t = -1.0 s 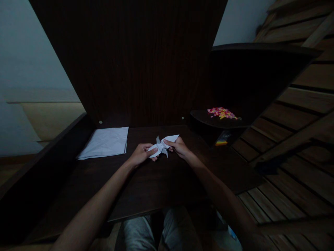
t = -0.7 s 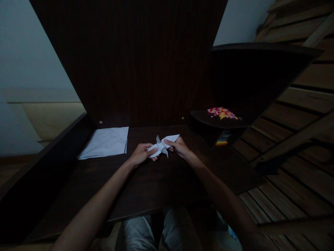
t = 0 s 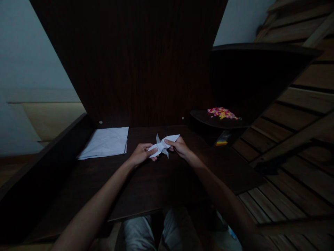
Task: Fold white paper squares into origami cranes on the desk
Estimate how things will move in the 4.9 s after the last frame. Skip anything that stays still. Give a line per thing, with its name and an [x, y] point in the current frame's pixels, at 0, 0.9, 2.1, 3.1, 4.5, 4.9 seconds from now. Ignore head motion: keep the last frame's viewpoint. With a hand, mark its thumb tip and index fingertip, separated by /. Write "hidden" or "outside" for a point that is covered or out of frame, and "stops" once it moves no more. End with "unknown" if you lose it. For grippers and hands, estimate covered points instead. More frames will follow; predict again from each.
white origami crane: [162, 146] [162, 146] [162, 145] [155, 138] [162, 144] [159, 142]
left hand: [161, 150]/[159, 152] [161, 150]/[159, 153] [161, 150]/[159, 153] [155, 143]/[154, 143] [155, 146]/[155, 144] [153, 145]/[154, 144]

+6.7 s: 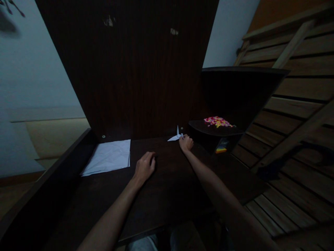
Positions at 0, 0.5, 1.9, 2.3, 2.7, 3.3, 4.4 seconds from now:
white paper square: [109, 156] [109, 156] [109, 156] [109, 156] [108, 156] [132, 146] [160, 148]
left hand: [154, 159]/[157, 155] [150, 157]/[153, 153] [130, 155]/[128, 155] [128, 154]/[126, 155] [127, 153]/[124, 156] [145, 156]/[144, 158] [147, 152]/[144, 147]
right hand: [182, 137]/[182, 138] [179, 144]/[182, 146] [182, 139]/[183, 138] [181, 144]/[183, 147] [178, 148]/[180, 154] [165, 150]/[160, 148] [173, 146]/[170, 143]

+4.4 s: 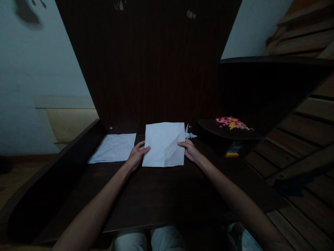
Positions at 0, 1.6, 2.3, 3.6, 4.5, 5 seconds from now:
white paper square: [164, 144] [166, 144] [166, 146] [166, 147] [173, 153] [172, 155]
left hand: [151, 147]/[148, 142] [150, 146]/[144, 152] unknown
right hand: [178, 144]/[176, 140] [182, 142]/[183, 144] [182, 142]/[185, 137] [182, 145]/[185, 134] [177, 146]/[175, 146] [173, 155]/[174, 148]

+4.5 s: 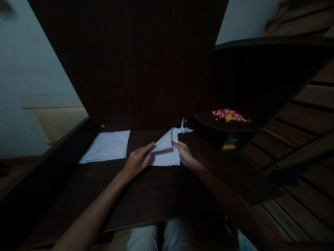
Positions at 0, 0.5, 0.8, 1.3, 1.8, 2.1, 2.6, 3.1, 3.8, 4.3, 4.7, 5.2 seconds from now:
white paper square: [165, 150] [165, 152] [164, 152] [161, 151] [155, 154] [156, 155] [159, 157] [162, 159] [163, 160] [155, 152] [155, 152] [159, 148]
left hand: [151, 155]/[155, 143] [162, 167]/[167, 157] [161, 167]/[164, 157] [163, 172]/[166, 157] [162, 167]/[164, 166] [159, 160]/[161, 158] [160, 162]/[159, 152] [163, 167]/[165, 155] [158, 156]/[158, 155] [152, 149]/[151, 148] [152, 150]/[150, 152] [156, 151]/[154, 152]
right hand: [172, 141]/[170, 142] [168, 151]/[169, 143] [167, 151]/[171, 140] [166, 153]/[163, 142] [166, 157]/[156, 148] [159, 168]/[154, 153] [162, 156]/[158, 147] [163, 151]/[165, 144] [164, 150]/[164, 145] [167, 150]/[167, 150] [170, 143]/[172, 143] [163, 149]/[162, 148]

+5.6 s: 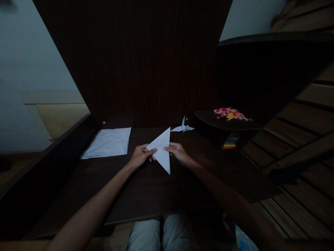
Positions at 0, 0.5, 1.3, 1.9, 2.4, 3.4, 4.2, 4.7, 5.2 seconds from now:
white paper square: [162, 150] [162, 146] [162, 148] [161, 152] [159, 154] [159, 151] [154, 146] [157, 150] [163, 153]
left hand: [158, 150]/[156, 152] [155, 149]/[158, 146] [155, 148]/[154, 144] [156, 154]/[161, 152] [157, 157]/[160, 151] [159, 160]/[159, 149] [146, 147]/[149, 142] [157, 157]/[156, 150] [158, 159]/[160, 150]
right hand: [164, 148]/[163, 148] [166, 146]/[165, 144] [166, 150]/[163, 141] [164, 150]/[162, 148] [160, 156]/[154, 151] [165, 150]/[164, 144] [168, 151]/[166, 150] [167, 151]/[167, 152] [169, 152]/[164, 148]

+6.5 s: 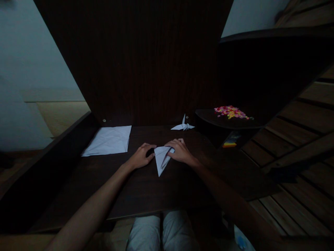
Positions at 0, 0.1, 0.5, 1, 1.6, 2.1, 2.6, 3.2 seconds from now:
left hand: [155, 154]/[158, 147] [155, 154]/[158, 148] [150, 148]/[154, 144] [148, 141]/[153, 140] [157, 154]/[158, 144] [156, 155]/[160, 145] [156, 158]/[161, 145] [158, 159]/[161, 148]
right hand: [167, 152]/[164, 147] [168, 151]/[165, 148] [169, 150]/[165, 147] [168, 149]/[165, 148] [165, 147]/[164, 148] [167, 146]/[168, 149] [173, 147]/[168, 144] [174, 145]/[170, 147]

